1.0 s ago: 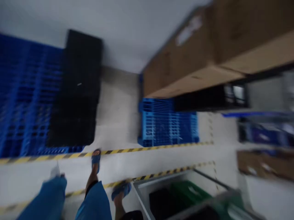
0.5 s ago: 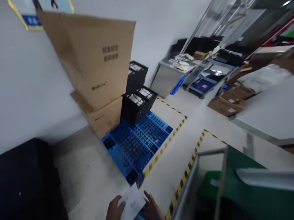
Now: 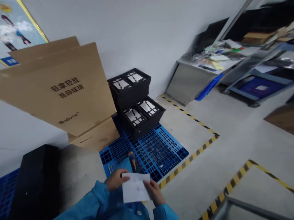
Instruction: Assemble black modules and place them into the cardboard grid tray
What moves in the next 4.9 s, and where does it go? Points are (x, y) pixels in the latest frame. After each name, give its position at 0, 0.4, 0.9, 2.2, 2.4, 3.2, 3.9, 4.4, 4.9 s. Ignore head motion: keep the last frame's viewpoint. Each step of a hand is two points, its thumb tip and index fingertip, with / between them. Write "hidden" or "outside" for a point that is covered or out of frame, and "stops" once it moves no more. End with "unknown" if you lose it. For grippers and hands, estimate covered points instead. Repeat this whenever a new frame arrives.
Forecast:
white paper note with handwriting: (136, 187) (166, 128) (171, 93) (141, 74) (139, 74) (131, 77) stops
right hand: (145, 183)/(142, 182) (171, 120)/(168, 130) (174, 85)/(173, 93) (143, 68)/(143, 71) (140, 68)/(140, 71) (134, 75)/(132, 75) (133, 76)/(132, 75) (147, 74)/(150, 78) (148, 75)/(150, 79)

